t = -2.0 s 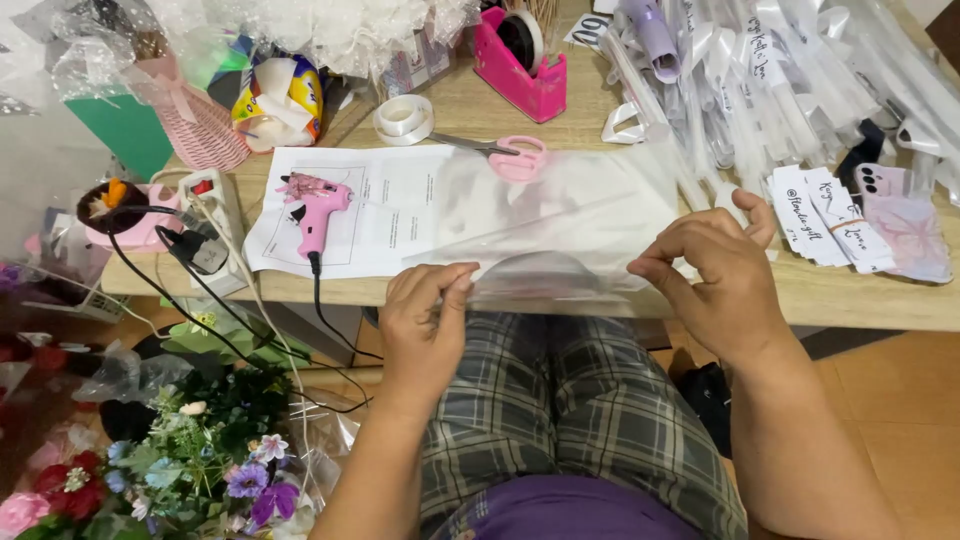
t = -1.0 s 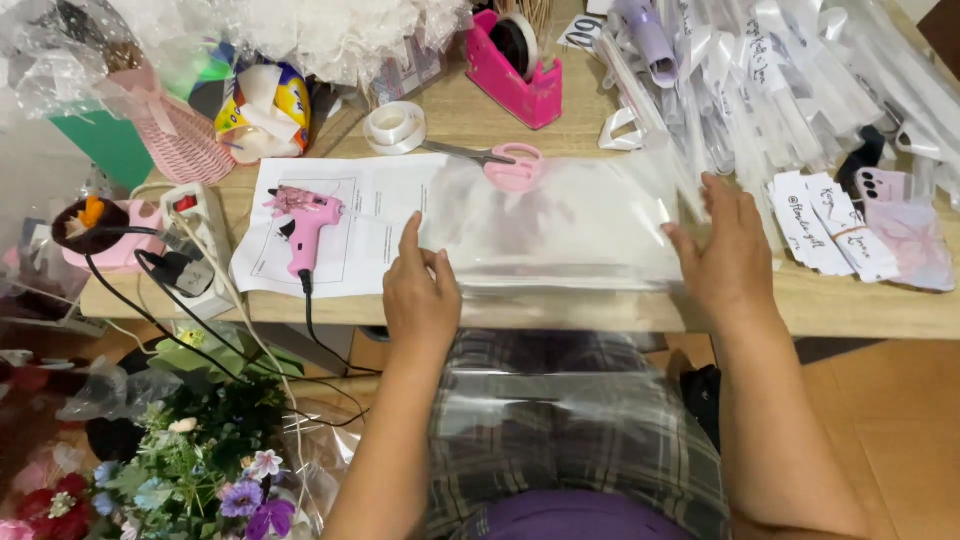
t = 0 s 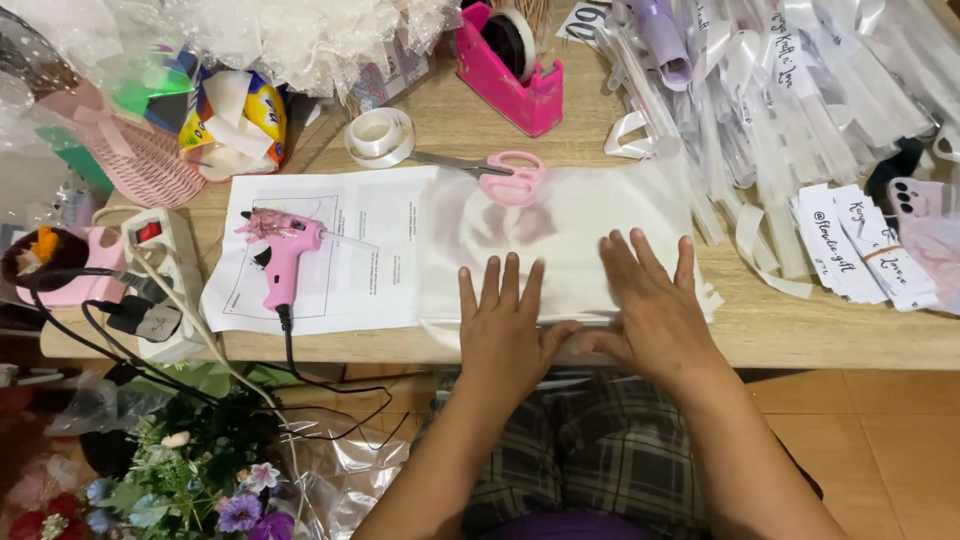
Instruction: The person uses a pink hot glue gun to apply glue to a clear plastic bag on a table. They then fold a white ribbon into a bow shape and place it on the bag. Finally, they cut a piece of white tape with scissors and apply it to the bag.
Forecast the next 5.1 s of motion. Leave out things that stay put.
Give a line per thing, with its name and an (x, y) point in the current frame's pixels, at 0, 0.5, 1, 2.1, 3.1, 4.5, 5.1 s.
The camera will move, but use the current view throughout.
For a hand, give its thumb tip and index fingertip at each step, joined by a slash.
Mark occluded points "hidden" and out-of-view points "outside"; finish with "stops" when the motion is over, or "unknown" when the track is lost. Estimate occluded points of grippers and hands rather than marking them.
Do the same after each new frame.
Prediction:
pink hot glue gun: (286, 241) (286, 241) (286, 241) (286, 241) (286, 241) (602, 278) (593, 266)
white ribbon strip: (753, 253) (758, 246) (772, 243) (661, 201) (688, 257) stops
left hand: (583, 325)/(537, 263) (564, 323)/(523, 275) (519, 307)/(510, 270) (509, 269)/(503, 268) (489, 251)/(473, 218) (588, 336)/(555, 307) (573, 325)/(552, 300)
right hand: (568, 352)/(602, 246) (727, 267)/(756, 237) (781, 234)/(795, 228) (671, 214)/(675, 190) (599, 294)/(603, 267) (612, 286)/(618, 275) (563, 311)/(561, 299)

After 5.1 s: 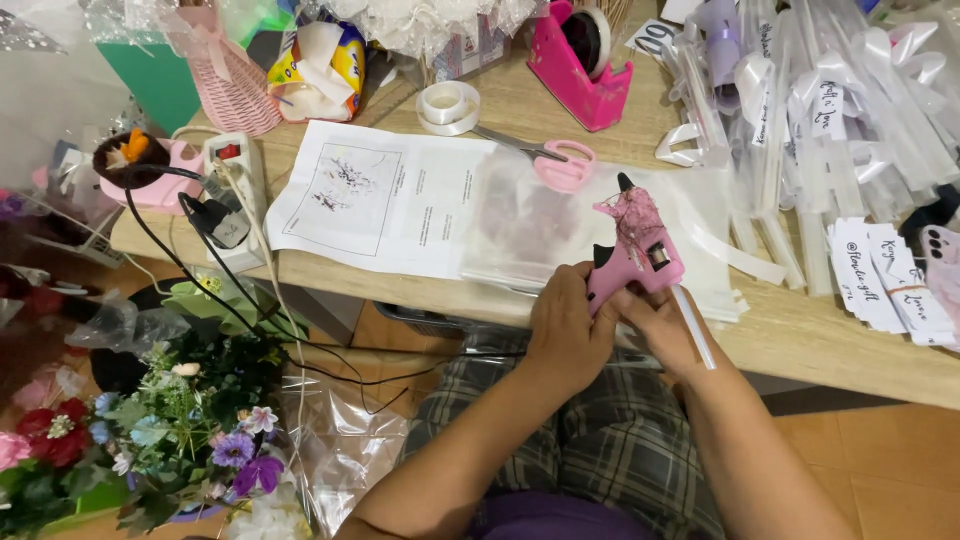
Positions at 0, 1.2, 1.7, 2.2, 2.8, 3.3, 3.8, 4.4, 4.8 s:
pink hot glue gun: (638, 247) (864, 236) (681, 219) (619, 218) (617, 221) (620, 224) (650, 211) (649, 227) (648, 222)
left hand: (614, 294)/(596, 271) (538, 261)/(504, 246) (525, 225)/(514, 233) stops
right hand: (601, 286)/(599, 277) (821, 273)/(804, 256) (671, 258)/(662, 254) (611, 252)/(633, 265) (611, 254)/(644, 266) (620, 257)/(645, 268) (641, 251)/(687, 256) (642, 262)/(669, 271) (642, 258)/(664, 263)

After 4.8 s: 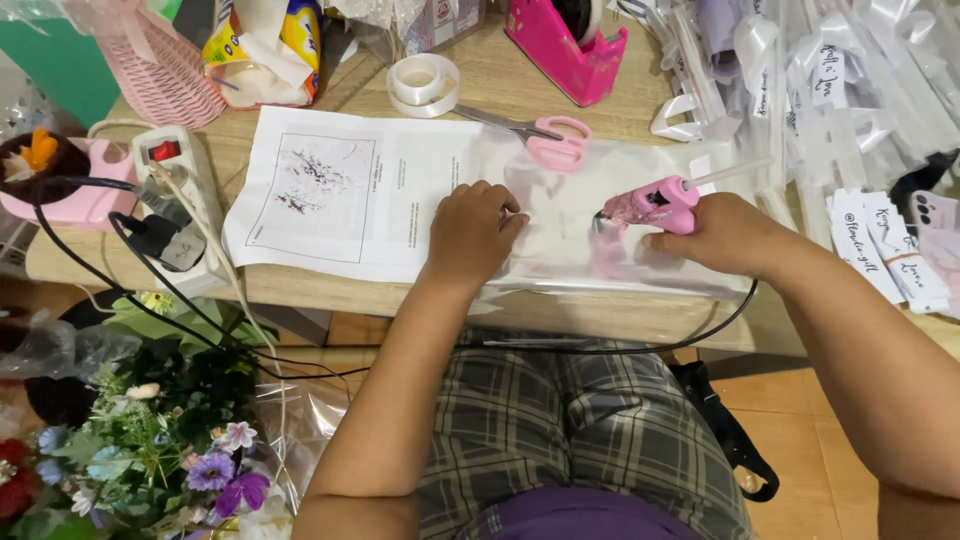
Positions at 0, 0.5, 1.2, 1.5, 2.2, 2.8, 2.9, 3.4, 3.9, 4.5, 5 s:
pink hot glue gun: (654, 206) (737, 171) (693, 201) (648, 188) (326, 152) (346, 174) stops
left hand: (521, 218)/(511, 217) (524, 217)/(513, 218) (689, 307)/(670, 276) (651, 291)/(643, 282) (351, 235)/(329, 233) (491, 230)/(483, 196) (490, 231)/(482, 198) (488, 234)/(489, 191) (481, 244)/(494, 201) (481, 242)/(498, 206) (493, 237)/(492, 198)
right hand: (651, 244)/(671, 247) (694, 206)/(697, 201) (679, 219)/(661, 236) (631, 270)/(628, 244) (634, 244)/(632, 232) (663, 258)/(664, 249) (739, 244)/(726, 228) (758, 243)/(735, 228) (733, 115)/(731, 125) (724, 212)/(753, 222) (742, 215)/(744, 185)

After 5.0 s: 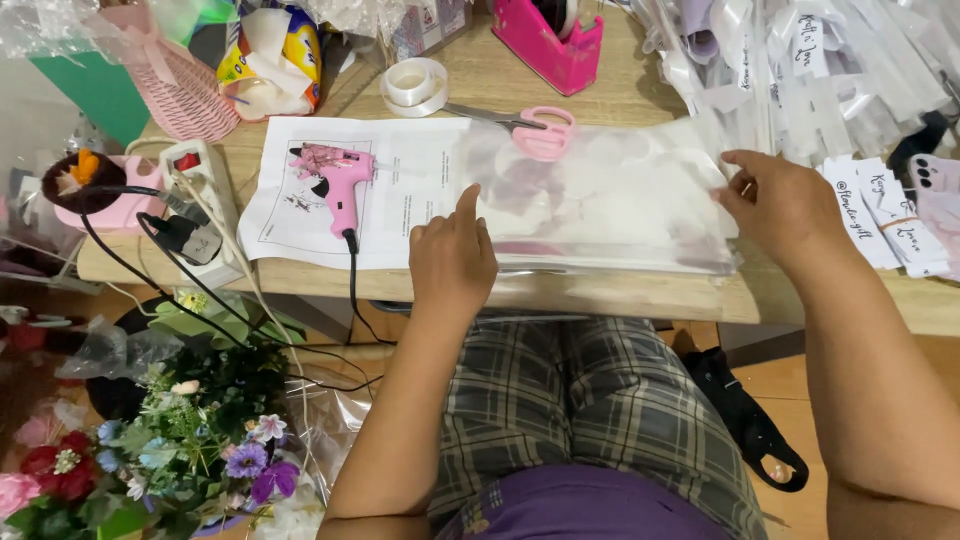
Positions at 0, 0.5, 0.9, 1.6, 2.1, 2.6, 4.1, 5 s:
white ribbon strip: (715, 186) (603, 217) (593, 191) (580, 193) (573, 198) (575, 194) (573, 188) (558, 189)
left hand: (475, 225)/(473, 189) (565, 206)/(565, 198) (575, 216)/(574, 212) (571, 218)/(563, 209) (571, 208)/(557, 203) (566, 212)/(559, 183) (560, 199)/(560, 184) (552, 198)/(554, 183)
right hand: (721, 192)/(724, 163) (631, 179)/(616, 179) (617, 188)/(628, 184) (604, 224)/(592, 189) (596, 236)/(589, 205) (597, 219)/(596, 196) (576, 219)/(578, 174) (563, 213)/(564, 177)

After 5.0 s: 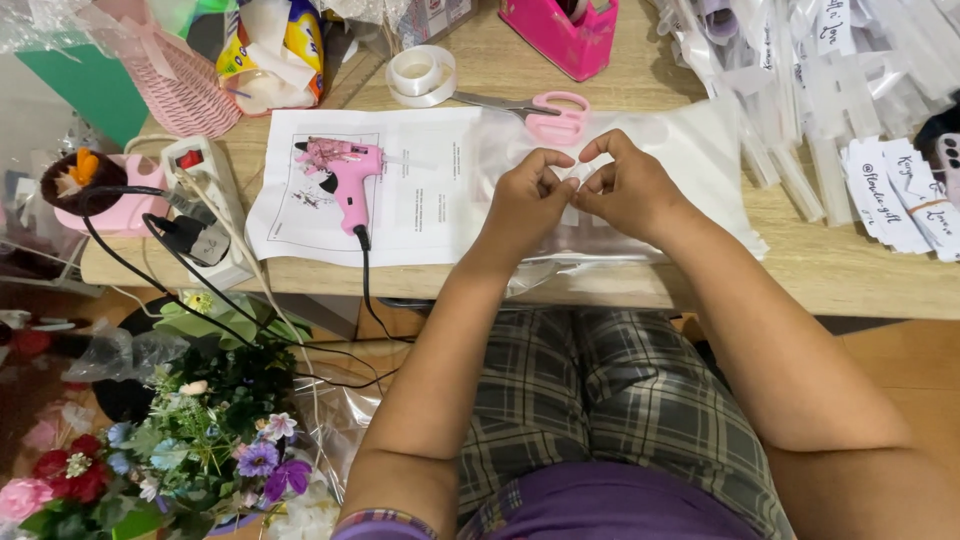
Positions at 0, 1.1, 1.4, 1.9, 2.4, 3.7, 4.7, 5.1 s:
white ribbon strip: (578, 175) (573, 181) (572, 188) (572, 188) (591, 190) stops
left hand: (571, 185)/(572, 169) (556, 193)/(570, 173) (537, 184)/(562, 163) (534, 184)/(563, 166) (534, 185)/(565, 166) (597, 219)/(567, 208) (574, 213)/(567, 203) (570, 217)/(566, 212)
right hand: (583, 200)/(582, 163) (598, 197)/(592, 197) (580, 214)/(585, 219) (561, 208)/(590, 225) (639, 192)/(620, 179) (636, 228)/(607, 219) (636, 212)/(619, 195) (639, 216)/(609, 202)

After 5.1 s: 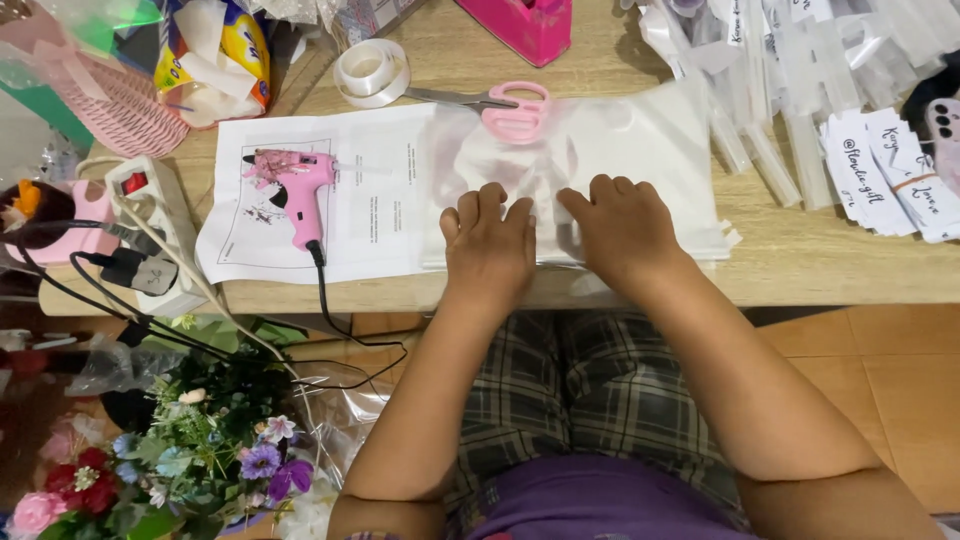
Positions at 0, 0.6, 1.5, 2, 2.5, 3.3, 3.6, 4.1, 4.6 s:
roll of white ribbon tape: (370, 72) (370, 72) (370, 72) (370, 72) (379, 70) (541, 210) (627, 359) (632, 412) (652, 359)
left hand: (525, 218)/(524, 212) (515, 223)/(516, 203) (421, 303)/(433, 282) (372, 206)/(369, 176) (370, 105)/(381, 79) (504, 201)/(504, 137) (577, 332)/(594, 269) (589, 384)/(606, 328) (629, 384)/(580, 304)
right hand: (595, 214)/(567, 199) (620, 188)/(645, 137) (763, 250)/(778, 276) (809, 252)/(821, 283) (845, 264)/(851, 295) (811, 276)/(840, 274) (722, 337)/(651, 281) (656, 400)/(658, 350) (689, 351)/(703, 319)

